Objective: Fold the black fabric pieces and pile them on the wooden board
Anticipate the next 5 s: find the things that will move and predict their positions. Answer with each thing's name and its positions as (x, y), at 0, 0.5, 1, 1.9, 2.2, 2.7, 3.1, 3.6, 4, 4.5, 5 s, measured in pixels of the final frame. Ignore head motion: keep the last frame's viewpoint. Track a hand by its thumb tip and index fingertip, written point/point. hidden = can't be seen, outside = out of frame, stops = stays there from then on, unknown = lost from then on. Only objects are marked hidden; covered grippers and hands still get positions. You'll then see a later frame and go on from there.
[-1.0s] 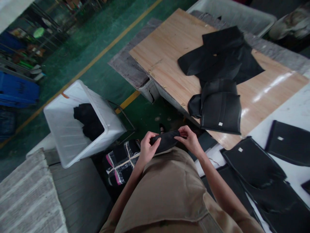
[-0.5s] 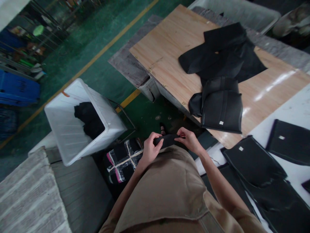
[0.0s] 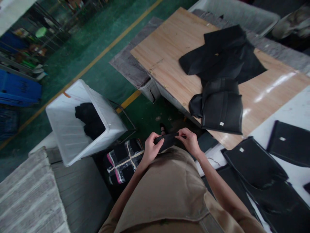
left hand: (163, 139)/(161, 140) (159, 136)/(156, 138) (162, 138)/(158, 138) (163, 139)/(161, 140) (164, 139)/(163, 140) (162, 140)/(162, 143) (161, 141)/(161, 143) (159, 134)/(162, 141) (165, 139)/(164, 140) (162, 139)/(161, 140) (164, 143)/(162, 140)
right hand: (176, 136)/(181, 138) (172, 140)/(173, 139) (168, 141)/(170, 142) (171, 137)/(173, 136) (168, 142)/(169, 143) (168, 143)/(168, 144) (167, 143)/(168, 146) (167, 141)/(169, 144) (167, 140)/(170, 143) (173, 138)/(175, 140) (173, 136)/(174, 138)

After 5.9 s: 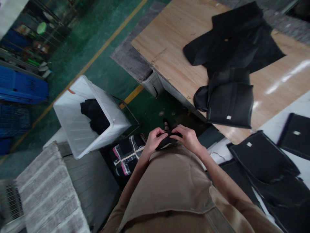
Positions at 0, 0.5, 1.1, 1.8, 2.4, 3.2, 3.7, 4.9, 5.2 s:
right hand: (171, 136)/(172, 134) (171, 131)/(174, 134) (176, 129)/(178, 130) (178, 128)/(180, 129) (173, 131)/(177, 132) (174, 132)/(178, 133) (175, 130)/(180, 133) (173, 136)/(176, 135) (172, 137)/(176, 138)

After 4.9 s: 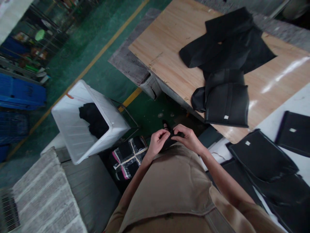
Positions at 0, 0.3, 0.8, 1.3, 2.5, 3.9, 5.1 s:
left hand: (169, 133)/(169, 136) (171, 134)/(169, 138) (170, 136)/(169, 138) (172, 138)/(170, 141) (174, 139)/(172, 141) (174, 139)/(170, 142) (166, 134)/(164, 140)

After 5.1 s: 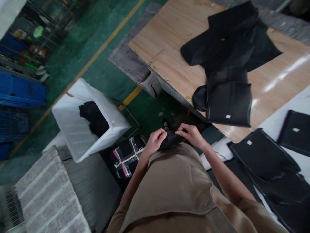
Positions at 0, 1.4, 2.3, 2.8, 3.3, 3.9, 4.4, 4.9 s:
black fabric piece: (170, 140) (166, 138) (167, 138) (166, 139) (165, 139) (164, 140) (166, 140) (167, 138)
right hand: (175, 133)/(180, 135) (183, 131)/(185, 129) (179, 129)/(180, 131) (173, 130)/(176, 132) (171, 132)/(174, 133) (176, 131)/(179, 132) (179, 127)/(184, 128) (185, 124)/(184, 130)

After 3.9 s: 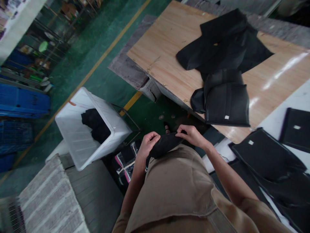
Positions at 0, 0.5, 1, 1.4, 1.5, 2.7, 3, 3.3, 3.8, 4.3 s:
black fabric piece: (165, 144) (166, 144) (167, 142) (169, 140) (169, 140) (169, 138) (169, 141) (169, 141) (166, 143) (169, 142)
right hand: (176, 134)/(179, 135) (178, 131)/(184, 131) (184, 127)/(184, 133) (186, 123)/(187, 132) (186, 123)/(187, 132) (180, 123)/(186, 133) (180, 123)/(184, 132) (180, 123)/(183, 132) (175, 129)/(176, 133) (177, 124)/(181, 133)

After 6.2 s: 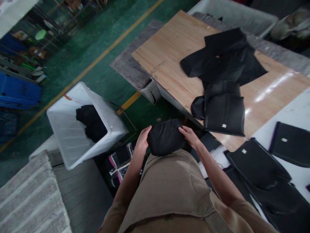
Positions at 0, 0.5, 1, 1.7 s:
black fabric piece: (166, 137) (169, 134) (169, 125) (197, 53)
left hand: (151, 126)/(151, 128) (152, 129)/(156, 129) (149, 130)/(152, 133) (166, 136)/(163, 141)
right hand: (180, 128)/(180, 131) (183, 124)/(181, 128) (185, 115)/(182, 117) (201, 125)/(202, 118)

